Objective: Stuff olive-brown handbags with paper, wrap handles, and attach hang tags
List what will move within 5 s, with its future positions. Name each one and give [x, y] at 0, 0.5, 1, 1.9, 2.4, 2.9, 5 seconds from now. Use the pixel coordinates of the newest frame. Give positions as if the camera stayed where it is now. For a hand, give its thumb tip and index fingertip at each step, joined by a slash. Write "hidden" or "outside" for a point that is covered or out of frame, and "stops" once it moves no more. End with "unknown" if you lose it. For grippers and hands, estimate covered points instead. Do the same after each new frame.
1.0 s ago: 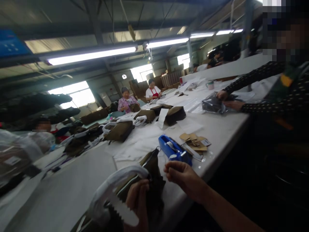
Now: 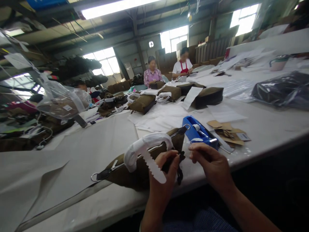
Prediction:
right hand: [192, 151]/[191, 149] [195, 145]/[195, 142] [201, 142]/[197, 139] [185, 157]/[184, 153] [184, 158]/[182, 156] [183, 157]/[180, 155] unknown

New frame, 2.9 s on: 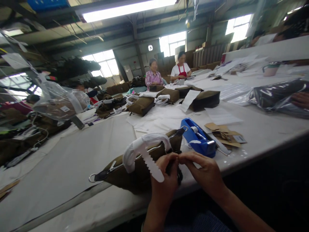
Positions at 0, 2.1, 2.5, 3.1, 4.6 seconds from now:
olive-brown handbag with white-wrapped handles: [140, 166] hidden [145, 151] [148, 158] [147, 157]
white wrapping paper sheet: [224, 116] hidden [231, 103] [206, 204] [184, 187]

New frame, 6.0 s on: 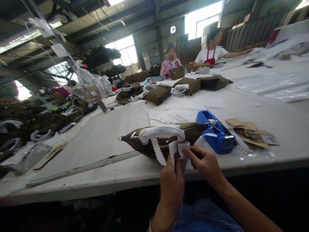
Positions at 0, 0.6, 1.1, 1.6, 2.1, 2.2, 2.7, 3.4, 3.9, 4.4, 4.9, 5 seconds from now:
left hand: [180, 159]/[178, 149] [172, 154]/[170, 144] [175, 157]/[177, 149] [172, 155]/[171, 148] [181, 155]/[181, 153] [181, 154]/[180, 152] [183, 158]/[179, 153] [182, 157]/[178, 151] [183, 156]/[177, 150] [183, 157]/[178, 151] stops
right hand: [184, 150]/[183, 152] [179, 149]/[183, 159] [180, 152]/[182, 160] [181, 150]/[185, 157] [181, 153]/[181, 155] [181, 152]/[181, 156] [225, 132]/[222, 129] [234, 135]/[234, 134] [229, 142]/[230, 144] [232, 161]/[224, 159] [181, 150]/[184, 156] [181, 149]/[187, 155]

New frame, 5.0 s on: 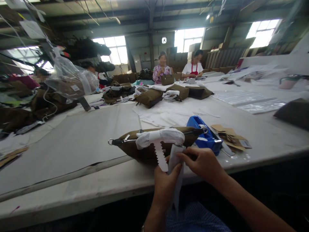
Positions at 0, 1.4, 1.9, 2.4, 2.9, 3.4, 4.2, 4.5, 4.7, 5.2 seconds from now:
olive-brown handbag with white-wrapped handles: [155, 145] [157, 141] [155, 142] [157, 143] [153, 144] [153, 144] [157, 145] [163, 146] [169, 148] [158, 144]
left hand: [181, 163]/[177, 155] [179, 155]/[177, 151] [182, 158]/[172, 149] [174, 163]/[170, 153] [177, 186]/[169, 177] [177, 182]/[170, 175] [178, 186]/[172, 177] [179, 191]/[174, 181] [180, 195]/[174, 182] [175, 187]/[166, 174]
right hand: [179, 153]/[184, 160] [183, 185]/[181, 179] [185, 189]/[185, 190] [182, 185]/[185, 194] [197, 159]/[194, 157] [216, 132]/[214, 133] [209, 170]/[207, 170] [175, 188]/[177, 192] [174, 185]/[178, 185] [191, 177]/[189, 180]

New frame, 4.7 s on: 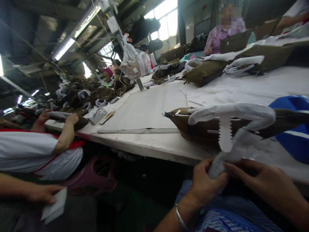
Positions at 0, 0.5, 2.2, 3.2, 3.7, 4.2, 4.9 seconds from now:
olive-brown handbag with white-wrapped handles: [225, 128] [210, 121] [214, 114] [216, 109] [213, 109] stops
white wrapping paper sheet: [232, 155] [221, 153] [259, 159] [254, 150] [255, 153] [256, 153] [245, 158]
left hand: [229, 174]/[223, 162] [225, 165]/[213, 152] [271, 142]/[264, 141] [270, 135]/[277, 128] [269, 135]/[272, 129] [272, 134]/[274, 129] [307, 135]/[304, 117]
right hand: [223, 165]/[226, 167] [251, 166]/[246, 169] outside outside outside outside outside

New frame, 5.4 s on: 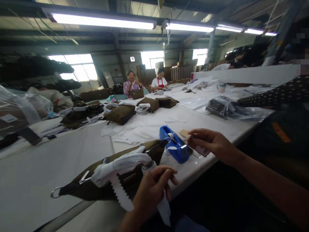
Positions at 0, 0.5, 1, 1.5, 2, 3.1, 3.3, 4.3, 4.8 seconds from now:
olive-brown handbag with white-wrapped handles: [113, 175] [128, 174] [121, 174] [125, 166] [125, 164] [123, 166] [125, 163] stops
brown hang tag with barcode label: [199, 148] [171, 221] [155, 199] hidden hidden [121, 186] [121, 182] [121, 176] [121, 177]
left hand: [174, 169]/[177, 173] [155, 198]/[162, 200] [92, 183]/[92, 175] [103, 161]/[112, 151] [105, 161]/[112, 160] [109, 170]/[108, 166] [111, 169]/[112, 166] [118, 164]/[120, 163] [113, 167]/[116, 168]
right hand: [193, 142]/[186, 135] [163, 208]/[157, 189] [132, 178]/[130, 174] [125, 157]/[124, 158] [118, 159]/[115, 163] [124, 168]/[119, 169] [123, 165]/[120, 165] [120, 163]/[122, 161] [122, 162]/[122, 158]

